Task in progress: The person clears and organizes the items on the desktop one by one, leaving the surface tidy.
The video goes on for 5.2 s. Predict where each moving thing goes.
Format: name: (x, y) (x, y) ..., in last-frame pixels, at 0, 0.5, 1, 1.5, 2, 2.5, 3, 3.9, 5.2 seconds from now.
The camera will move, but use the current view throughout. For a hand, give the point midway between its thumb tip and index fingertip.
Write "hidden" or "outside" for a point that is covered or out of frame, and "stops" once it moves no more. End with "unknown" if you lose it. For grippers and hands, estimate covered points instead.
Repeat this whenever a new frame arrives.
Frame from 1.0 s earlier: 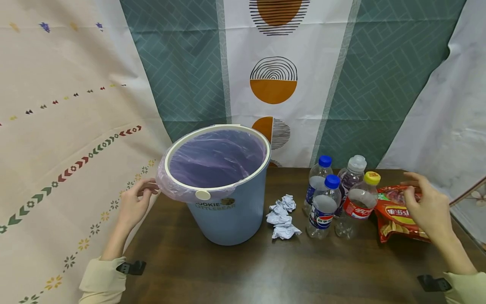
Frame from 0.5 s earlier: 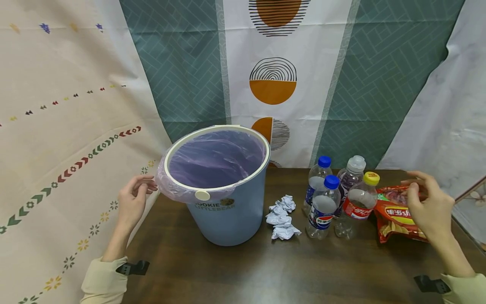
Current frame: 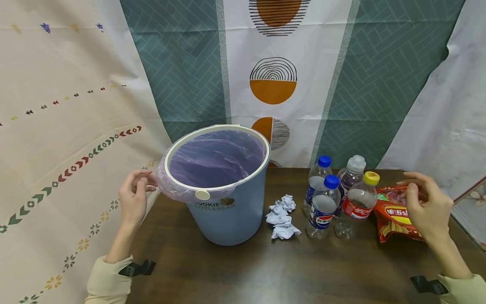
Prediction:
left hand: (144, 176) (150, 169) (151, 165) (153, 163) (154, 159) (160, 159) (163, 160) (166, 160) (168, 161)
right hand: (409, 179) (393, 182) (383, 184) (365, 189) (342, 197) (322, 205) (307, 211) (282, 225) (277, 214)

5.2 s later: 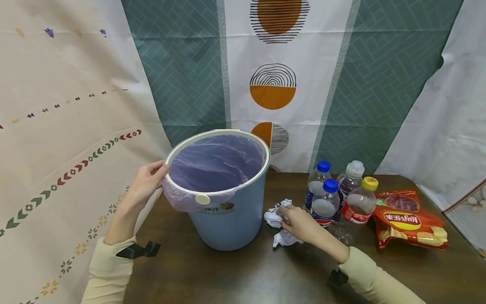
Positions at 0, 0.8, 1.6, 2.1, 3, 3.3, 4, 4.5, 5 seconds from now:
crumpled white paper: (274, 219) (273, 213) (277, 200) (282, 186) (289, 166) (287, 159) (282, 149) (276, 142) (266, 137)
right hand: (276, 219) (276, 215) (281, 203) (286, 190) (294, 169) (292, 164) (288, 153) (282, 144) (272, 138)

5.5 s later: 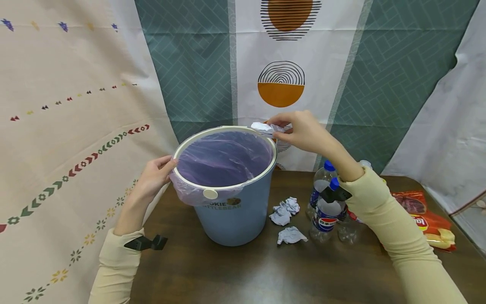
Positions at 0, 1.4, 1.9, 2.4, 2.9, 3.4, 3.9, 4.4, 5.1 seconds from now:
right hand: (268, 130) (268, 148) (277, 159) (285, 169) (281, 191) (277, 200) (275, 209) (277, 219) (281, 234)

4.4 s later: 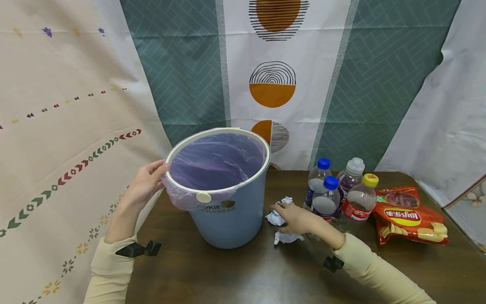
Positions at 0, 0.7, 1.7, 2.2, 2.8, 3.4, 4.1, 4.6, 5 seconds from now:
crumpled white paper: (288, 236) (288, 236) (279, 236) (277, 236) (278, 232) (281, 225) (284, 218) (285, 213) (285, 210)
right hand: (272, 220) (277, 235) (280, 237) (279, 240) (279, 237) (279, 228) (281, 222) (280, 214) (279, 211)

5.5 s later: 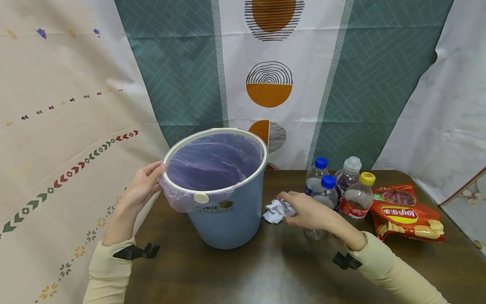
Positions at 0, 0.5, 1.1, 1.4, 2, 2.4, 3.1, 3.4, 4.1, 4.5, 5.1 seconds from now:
crumpled white paper: (283, 207) (285, 206) (287, 201) (288, 197) (292, 190) (293, 188) (292, 179) (291, 175) (289, 167) (285, 161) (275, 148)
right hand: (279, 210) (279, 207) (283, 202) (282, 198) (285, 191) (286, 189) (285, 180) (284, 176) (284, 168) (281, 163) (270, 150)

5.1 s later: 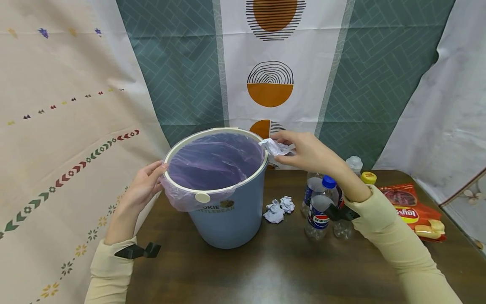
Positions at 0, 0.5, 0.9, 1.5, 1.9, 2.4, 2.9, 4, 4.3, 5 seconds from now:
crumpled white paper: (276, 148) (264, 142) (250, 139) hidden hidden hidden hidden hidden hidden hidden
right hand: (271, 149) (259, 145) (247, 142) (243, 144) (261, 147) (272, 158) (272, 176) (269, 211) (269, 213) (268, 218)

